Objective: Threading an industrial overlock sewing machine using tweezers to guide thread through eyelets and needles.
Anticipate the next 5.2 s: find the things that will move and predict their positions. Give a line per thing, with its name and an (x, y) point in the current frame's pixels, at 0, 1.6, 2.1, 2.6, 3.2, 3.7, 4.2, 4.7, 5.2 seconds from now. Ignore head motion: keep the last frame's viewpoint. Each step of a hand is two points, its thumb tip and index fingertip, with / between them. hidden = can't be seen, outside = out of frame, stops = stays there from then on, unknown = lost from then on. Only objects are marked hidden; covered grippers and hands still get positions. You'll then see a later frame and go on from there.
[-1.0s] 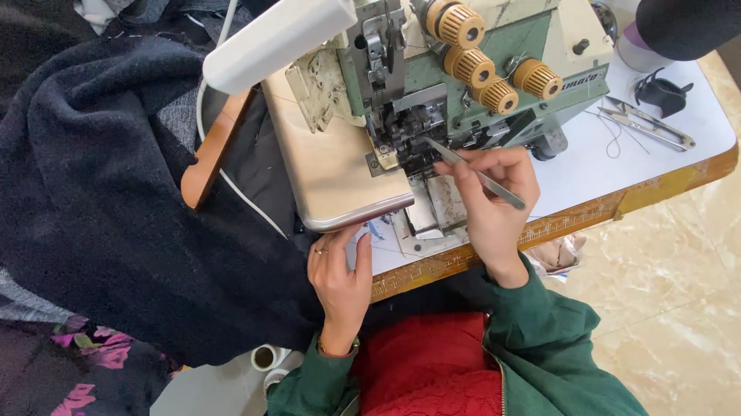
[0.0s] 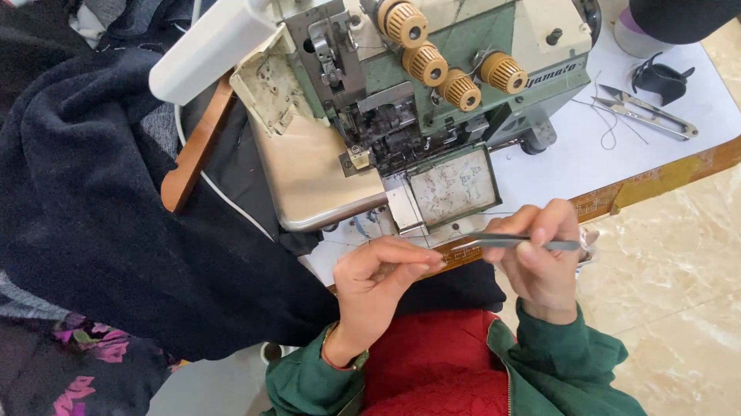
metal tweezers: (516, 242) hidden hidden hidden (484, 229) (470, 243) (464, 247) (467, 212) (469, 175)
thin dark thread: (445, 254) (471, 232) (463, 230) (440, 223) (423, 215) (404, 217) (404, 219) hidden hidden
left hand: (424, 264)/(427, 260) (452, 248)/(452, 241) (442, 237)/(442, 228) (423, 223)/(423, 216) (393, 217)/(411, 210) (385, 214)/(403, 206) (386, 215)/(403, 207) (371, 232)/(374, 216) (366, 234)/(367, 222)
right hand: (521, 245)/(537, 240) (613, 99)/(629, 96) unknown

